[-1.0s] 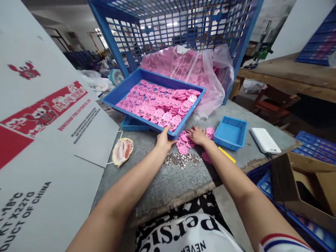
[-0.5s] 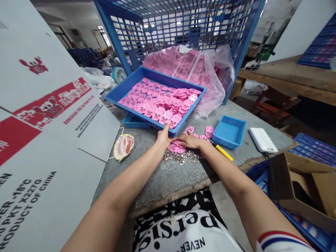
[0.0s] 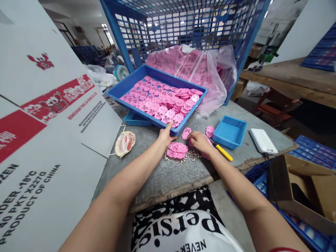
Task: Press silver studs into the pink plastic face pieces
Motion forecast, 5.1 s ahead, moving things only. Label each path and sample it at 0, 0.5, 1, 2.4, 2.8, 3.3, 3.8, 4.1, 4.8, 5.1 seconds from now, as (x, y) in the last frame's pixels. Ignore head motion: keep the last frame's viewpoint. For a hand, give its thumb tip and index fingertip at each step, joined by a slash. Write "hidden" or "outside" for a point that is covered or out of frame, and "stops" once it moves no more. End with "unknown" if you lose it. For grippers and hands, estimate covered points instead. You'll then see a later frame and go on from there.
large blue plastic tray: (158, 99) (156, 99) (156, 99) (150, 104) stops
stack of pink plastic face pieces: (177, 150) (177, 150) (177, 150) (167, 173) (161, 174) (162, 174) (162, 171) (163, 170) (164, 173) (164, 173)
left hand: (173, 119)/(172, 124) (175, 121)/(172, 125) (177, 124)/(175, 128) (167, 169)/(170, 167) (161, 174)/(161, 171) (163, 176)/(163, 173) (166, 174)/(163, 169) (169, 173)/(165, 168) (169, 175)/(165, 173) (170, 175)/(165, 172)
right hand: (189, 138)/(185, 136) (189, 131)/(193, 129) (182, 141)/(183, 135) (171, 172)/(167, 168) (181, 159)/(182, 161) (178, 157)/(181, 160) (168, 167)/(172, 165) (167, 171)/(171, 167) (170, 174)/(168, 177) (170, 174)/(172, 178)

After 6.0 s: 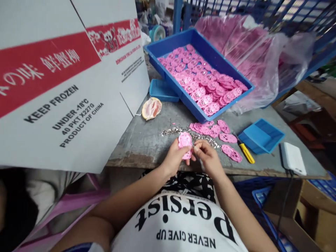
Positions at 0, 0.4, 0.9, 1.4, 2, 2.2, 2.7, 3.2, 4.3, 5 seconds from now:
stack of pink plastic face pieces: (185, 145) (189, 147) (190, 149) (191, 150) (192, 149) (192, 150) (192, 151) (193, 150) (191, 150) (182, 148)
left hand: (193, 147)/(188, 142) (190, 141)/(194, 139) (190, 142)/(195, 141) (194, 148)/(197, 142) (195, 157)/(197, 144) (196, 158)/(197, 144) (195, 158)/(197, 144) (196, 159)/(196, 142) (200, 152)/(195, 143) (189, 149)/(185, 145)
right hand: (194, 147)/(195, 154) (194, 146)/(196, 153) (193, 147)/(197, 156) (192, 149)/(196, 154) (200, 146)/(200, 145) (196, 150)/(196, 152) (196, 149)/(198, 156) (196, 150)/(198, 155) (195, 151)/(195, 154) (204, 143)/(202, 145)

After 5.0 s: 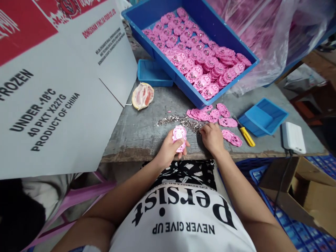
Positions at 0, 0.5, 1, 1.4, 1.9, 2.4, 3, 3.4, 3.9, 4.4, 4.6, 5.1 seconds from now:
stack of pink plastic face pieces: (180, 138) (180, 139) (180, 135) (182, 127) (187, 127) (184, 125) (179, 126) (182, 131) (186, 133) (188, 133) (188, 134) (177, 131)
left hand: (186, 138)/(182, 134) (187, 138)/(183, 135) (188, 136)/(183, 132) (191, 133)/(184, 126) (193, 136)/(190, 127) (188, 133)/(186, 125) (189, 131)/(182, 125) (176, 119)/(188, 127) (177, 121)/(196, 127) (180, 124)/(195, 125) (181, 123)/(195, 126) (184, 136)/(180, 126)
right hand: (202, 129)/(200, 132) (202, 130)/(204, 132) (200, 131)/(204, 132) (196, 134)/(199, 134) (194, 139)/(194, 139) (195, 136)/(195, 135) (189, 131)/(192, 135) (192, 132)/(193, 138) (192, 135)/(193, 140) (194, 135)/(195, 141) (194, 136)/(194, 140) (201, 134)/(201, 133)

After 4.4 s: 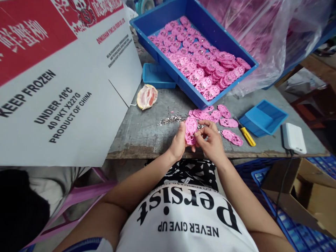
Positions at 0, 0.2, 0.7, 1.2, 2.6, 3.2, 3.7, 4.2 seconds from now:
stack of pink plastic face pieces: (191, 131) (191, 131) (180, 129) (175, 128) (181, 130) (188, 132) stops
left hand: (184, 121)/(198, 123) (184, 121)/(197, 124) (187, 134)/(183, 125) (181, 132)/(177, 124) (193, 135)/(183, 127) (189, 136)/(189, 118) stops
right hand: (196, 133)/(197, 138) (196, 134)/(196, 137) (203, 133)/(202, 132) (191, 132)/(190, 134) (191, 137)/(195, 141) (196, 135)/(198, 140) (194, 135)/(197, 140) unknown

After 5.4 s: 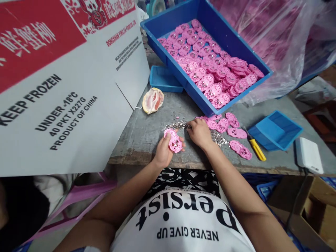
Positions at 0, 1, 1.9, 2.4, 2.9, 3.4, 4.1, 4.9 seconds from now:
stack of pink plastic face pieces: (173, 141) (154, 128) (149, 137) (152, 139) (164, 141) (172, 145) (174, 146) (180, 149)
left hand: (172, 132)/(177, 131) (148, 120)/(157, 119) (141, 127)/(151, 126) (146, 129)/(156, 129) (155, 131)/(168, 129) (167, 135)/(176, 133) (170, 136)/(178, 133) (178, 140)/(184, 135)
right hand: (189, 128)/(187, 124) (175, 141)/(171, 138) (169, 135)/(170, 138) (184, 136)/(182, 138) (212, 143)/(210, 143) (234, 149)/(232, 148) stops

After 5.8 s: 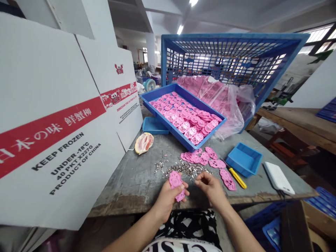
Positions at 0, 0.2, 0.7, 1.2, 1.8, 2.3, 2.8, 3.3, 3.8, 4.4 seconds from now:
stack of pink plastic face pieces: (177, 186) (179, 188) (177, 187) (179, 183) (181, 183) (181, 184) (180, 176) (172, 146) (173, 129) (173, 115)
left hand: (186, 184)/(181, 175) (189, 185)/(184, 179) (189, 187)/(185, 180) (184, 180)/(184, 169) (191, 193)/(181, 177) (191, 193)/(182, 178) (185, 181)/(180, 168) (175, 148)/(173, 143) unknown
right hand: (197, 181)/(199, 183) (188, 185)/(189, 188) (185, 185)/(188, 189) (191, 181)/(194, 185) (188, 183)/(190, 188) (187, 184)/(189, 189) (190, 181)/(192, 180) (210, 185)/(209, 185) (207, 187)/(206, 185) (208, 185)/(206, 185)

